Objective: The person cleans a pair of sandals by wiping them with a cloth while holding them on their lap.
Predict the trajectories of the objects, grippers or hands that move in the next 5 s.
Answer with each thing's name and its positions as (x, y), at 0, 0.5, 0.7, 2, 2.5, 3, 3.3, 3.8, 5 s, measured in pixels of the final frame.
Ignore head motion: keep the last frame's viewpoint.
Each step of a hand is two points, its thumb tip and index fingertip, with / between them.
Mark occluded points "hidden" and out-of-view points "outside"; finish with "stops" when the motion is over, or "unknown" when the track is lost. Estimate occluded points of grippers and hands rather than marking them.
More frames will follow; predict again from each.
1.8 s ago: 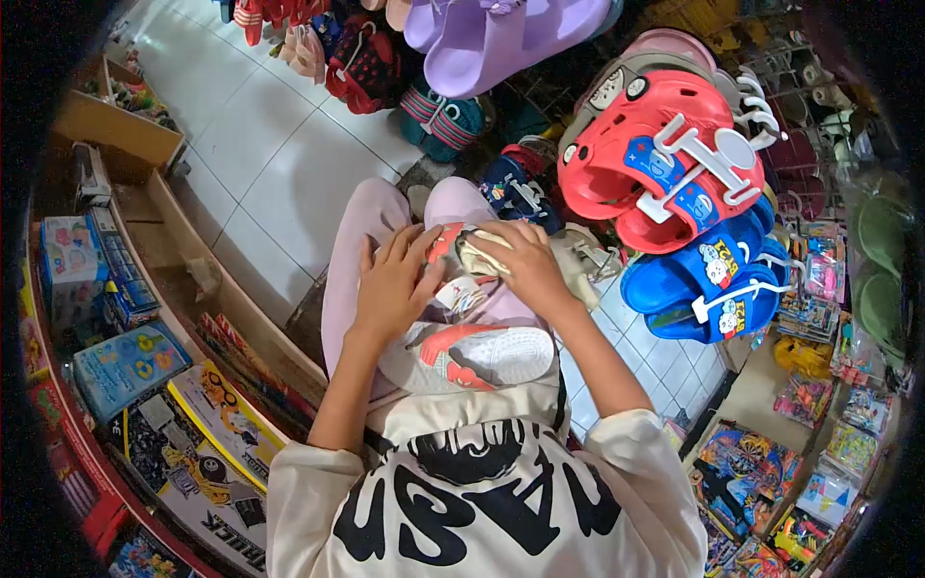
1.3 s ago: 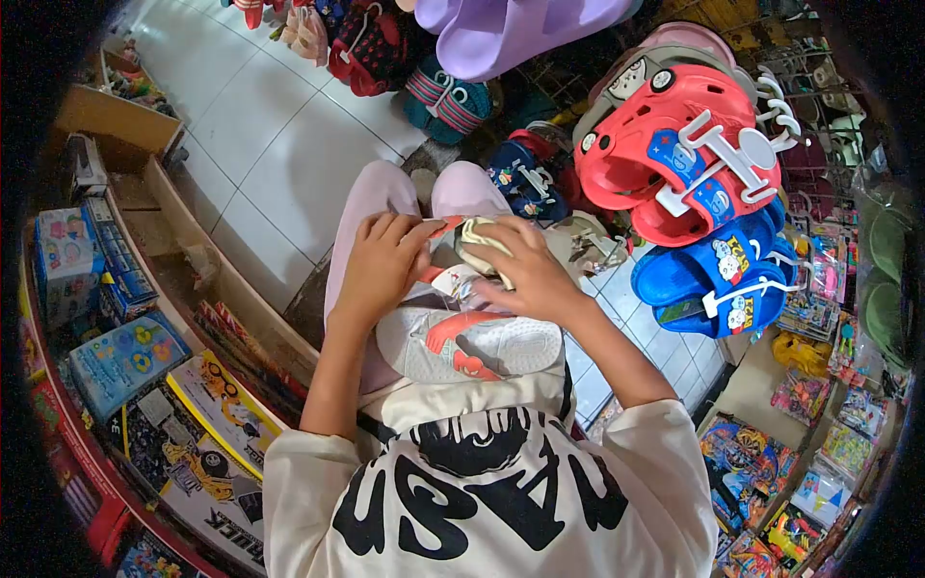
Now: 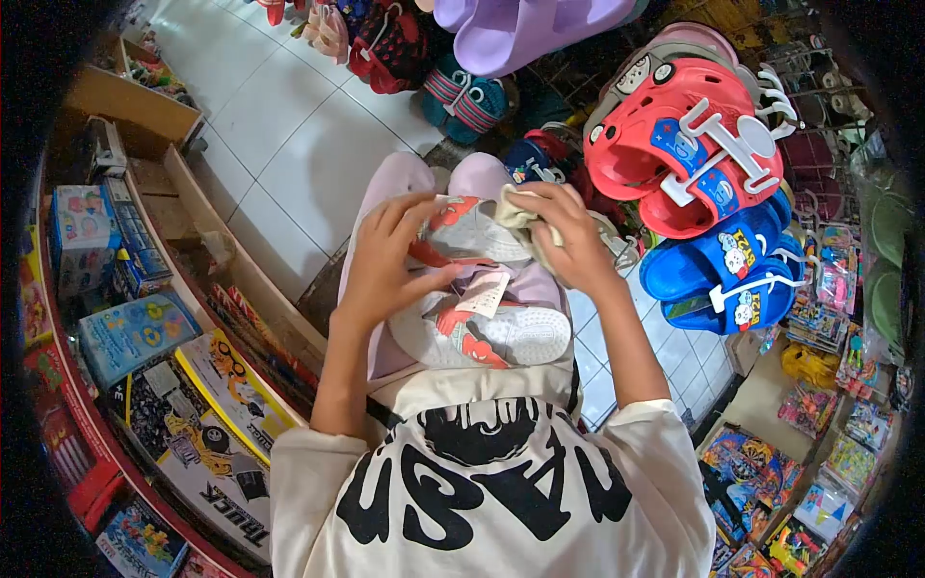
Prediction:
pale yellow cloth: (520, 217) (534, 239) (515, 226) (502, 217) (560, 255) (529, 271) (554, 253) (546, 238) (517, 218)
left hand: (457, 272)/(445, 216) (474, 268)/(461, 198) (471, 262)/(463, 204) (477, 263)/(465, 204) (474, 263)/(458, 204) (477, 273)/(453, 205) (469, 274)/(441, 194) (472, 280)/(449, 193) (478, 275)/(436, 186)
right hand: (528, 234)/(504, 204) (555, 263)/(531, 245) (511, 259)/(491, 231) (514, 240)/(494, 218) (559, 249)/(549, 228) (527, 278)/(509, 267) (472, 265)/(449, 253) (469, 256)/(448, 242) (519, 239)/(510, 219)

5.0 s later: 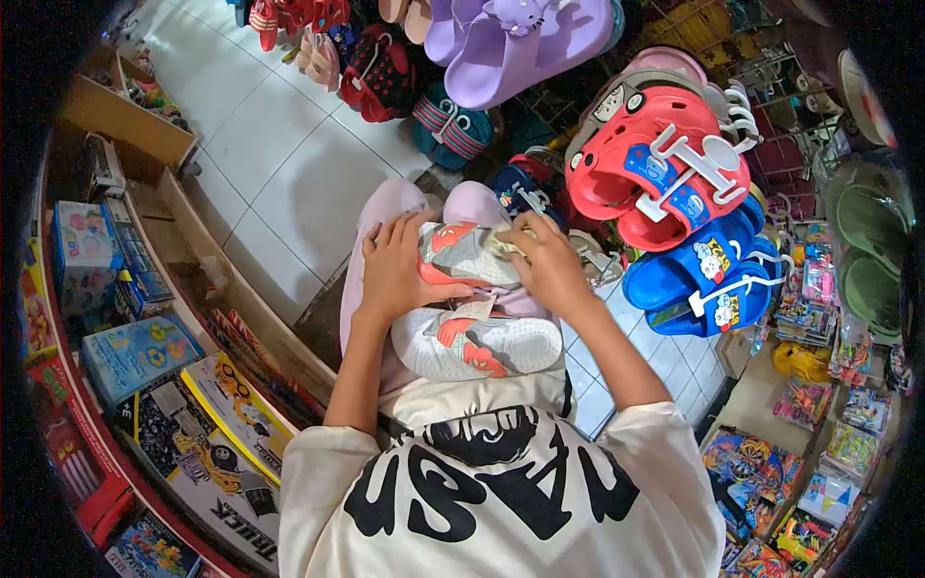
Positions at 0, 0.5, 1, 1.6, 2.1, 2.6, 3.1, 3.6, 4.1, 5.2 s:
pale yellow cloth: (506, 241) (535, 260) (517, 252) (490, 234) (519, 254) (479, 239) (495, 257) (535, 248) (484, 238) (487, 237)
right hand: (509, 260)/(500, 242) (459, 243)/(483, 208) (508, 258)/(527, 240) (474, 238)/(491, 221) (516, 252)/(518, 238) (480, 257)/(467, 237) (501, 257)/(492, 245) (475, 251)/(469, 239) (486, 252)/(479, 235) (494, 261)/(476, 244)

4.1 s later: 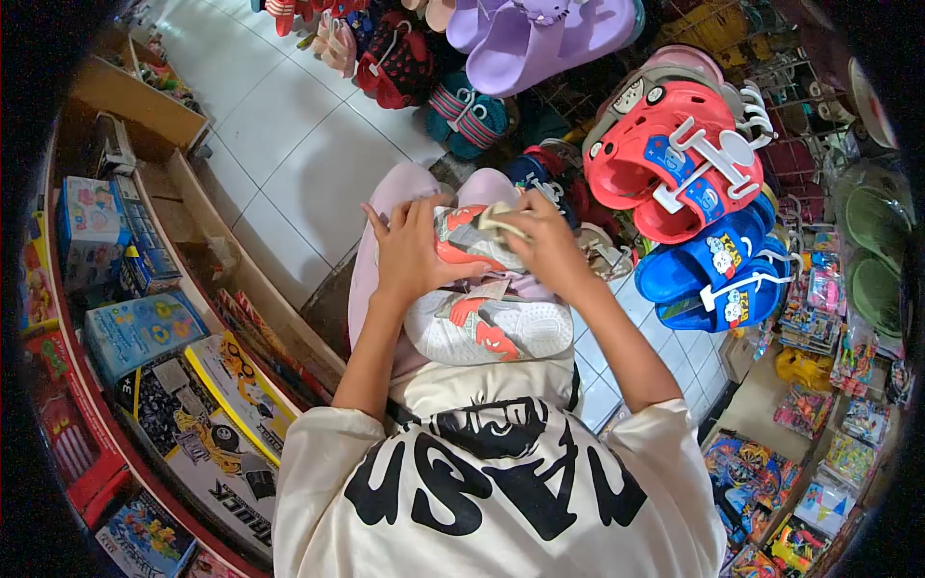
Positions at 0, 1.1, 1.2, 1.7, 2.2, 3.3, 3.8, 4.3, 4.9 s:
pale yellow cloth: (502, 223) (503, 223) (512, 232) (497, 234) (535, 248) (515, 260) (553, 256) (573, 268) (493, 226)
white flip-flop with coral straps: (462, 238) (463, 238) (464, 239) (464, 244) (474, 243) (470, 247) (470, 243) (481, 244) (459, 243)
left hand: (485, 272)/(439, 197) (489, 271)/(436, 198) (491, 272)/(438, 197) (485, 288)/(443, 212) (455, 252)/(443, 227) (449, 264)/(440, 228) (448, 256)/(442, 220) (451, 266)/(454, 230) (450, 266)/(447, 260)
right hand: (503, 237)/(496, 220) (510, 247)/(492, 229) (524, 250)/(506, 235) (502, 252)/(489, 236) (511, 281)/(485, 264) (530, 283)/(508, 271) (565, 284)/(546, 270) (581, 287)/(568, 262) (504, 243)/(480, 229)

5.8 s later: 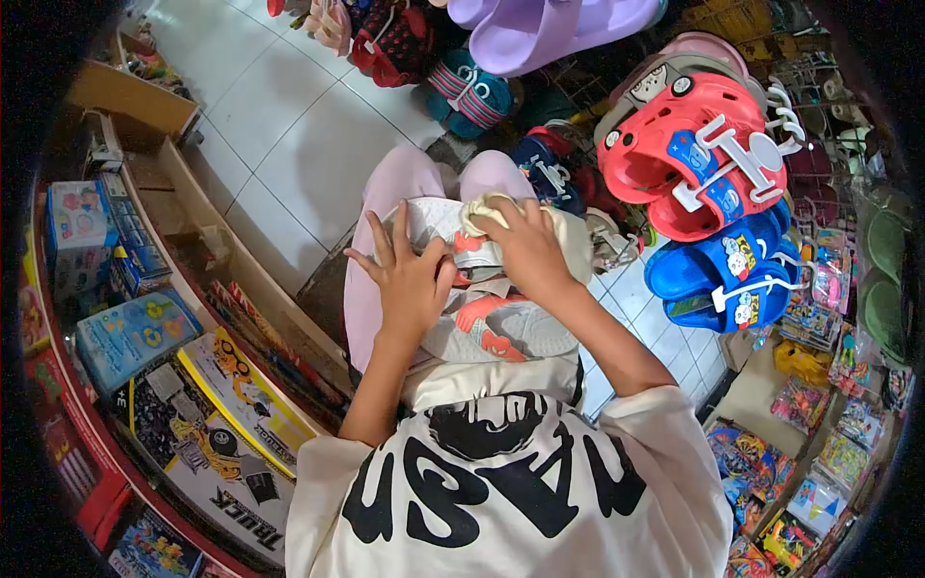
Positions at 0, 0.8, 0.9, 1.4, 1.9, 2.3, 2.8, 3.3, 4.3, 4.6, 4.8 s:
pale yellow cloth: (499, 217) (535, 208) (539, 198) (522, 209) (571, 223) (580, 218) (566, 259) (537, 243) (558, 255) (552, 259) (527, 255)
white flip-flop with coral straps: (460, 238) (476, 238) (476, 242) (438, 247) (468, 246) (474, 246) (462, 244) (469, 212) (489, 246) (484, 245) (476, 242)
left hand: (447, 262)/(441, 260) (449, 265)/(425, 239) (449, 255)/(419, 220) (418, 256)/(396, 243) (423, 255)/(397, 242) (439, 236)/(413, 221) (432, 223)/(405, 208) (451, 264)/(440, 202) (444, 262)/(454, 227) (442, 254)/(447, 225) (438, 251)/(442, 222)
right hand: (512, 238)/(486, 219) (553, 217)/(538, 201) (557, 208)/(542, 192) (490, 250)/(470, 228) (575, 255)/(573, 242) (583, 234)/(584, 219) (557, 278)/(555, 267) (532, 264)/(533, 247) (563, 275)/(555, 268) (553, 281)/(548, 261) (530, 284)/(518, 267)

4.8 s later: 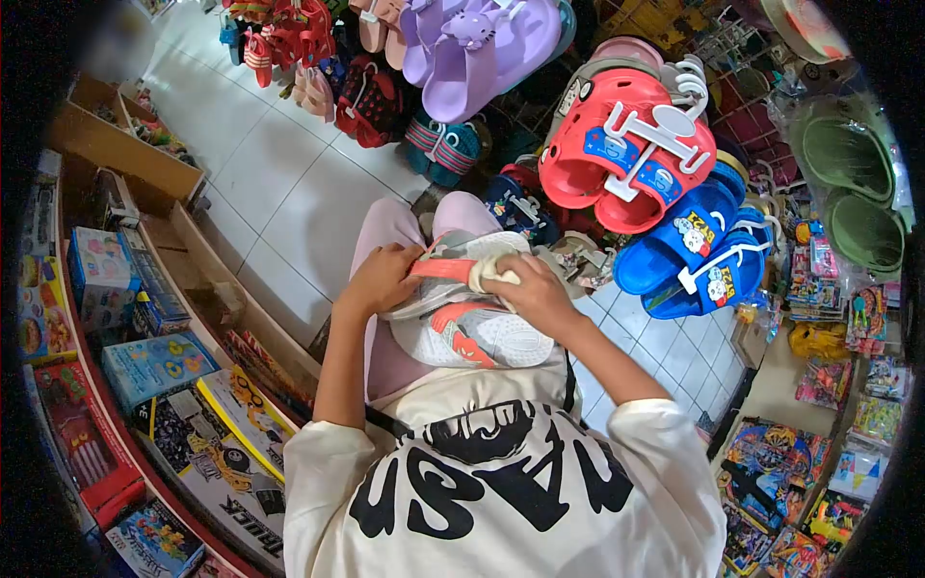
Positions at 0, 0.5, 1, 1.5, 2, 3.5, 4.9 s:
pale yellow cloth: (494, 273) (514, 275) (447, 260) (489, 240) (498, 232) (603, 323) (488, 282)
white flip-flop with coral straps: (451, 270) (451, 243) (447, 242) (415, 254) (413, 255) (475, 252) (421, 325)
white flip-flop with coral straps: (471, 335) (471, 335) (471, 335) (471, 335) (471, 335) (475, 335) (440, 258)
left hand: (418, 281)/(420, 257) (418, 277)/(418, 230) (425, 295)/(405, 231) (424, 293)/(399, 223) (424, 292)/(402, 224) (443, 311)/(457, 309) (444, 291)/(441, 273)
right hand: (502, 300)/(487, 285) (522, 274)/(516, 255) (457, 280)/(443, 268) (441, 252)/(438, 246) (432, 256)/(429, 251) (625, 303)/(627, 289) (489, 305)/(477, 287)

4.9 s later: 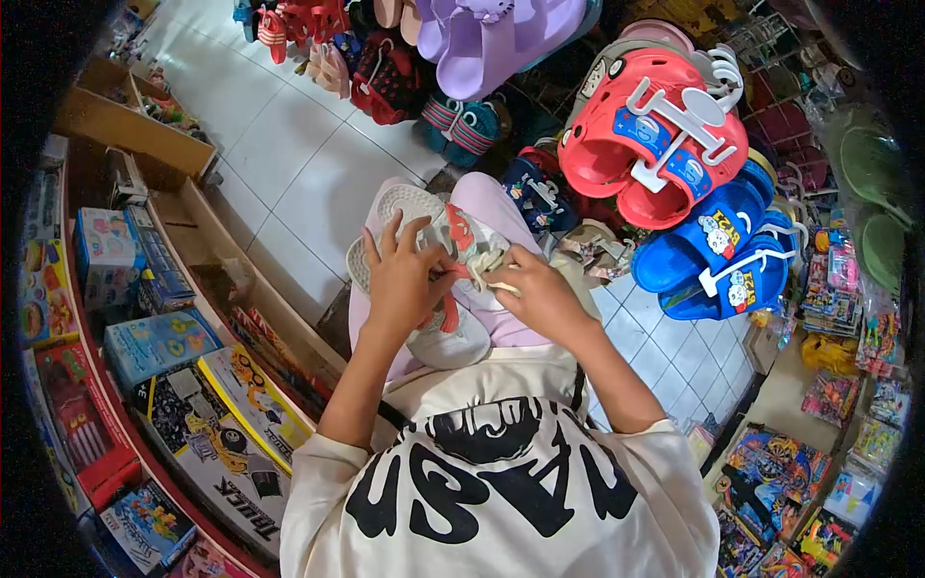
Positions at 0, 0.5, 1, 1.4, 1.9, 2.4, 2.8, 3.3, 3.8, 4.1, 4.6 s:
pale yellow cloth: (499, 269) (509, 220) (474, 232) (473, 236) (511, 257) (552, 299) (544, 306) (507, 271) (513, 272) (507, 290) (534, 282)
white flip-flop with coral straps: (426, 311) (396, 290) (396, 290) (396, 290) (396, 290) (396, 290) (422, 309) (427, 280) (431, 285) (431, 286) (437, 293)
white flip-flop with coral straps: (449, 241) (448, 240) (449, 236) (448, 240) (450, 244) (462, 252) (454, 248) (428, 200) stops
left hand: (452, 277)/(449, 258) (455, 295)/(454, 258) (462, 283)/(453, 274) (461, 289)/(452, 276) (456, 298)/(453, 265) (433, 304)/(479, 250) (425, 312)/(475, 276) (456, 270)/(455, 210) (462, 286)/(444, 259) (458, 288)/(443, 263) (449, 286)/(436, 272)
right hand: (499, 294)/(487, 273) (510, 227)/(503, 208) (488, 231)/(468, 227) (489, 235)/(461, 224) (528, 262)/(497, 247) (570, 306)/(537, 292) (561, 312)/(532, 292) (506, 287)/(494, 262) (525, 280)/(508, 258) (523, 295)/(501, 287) (515, 304)/(496, 294)

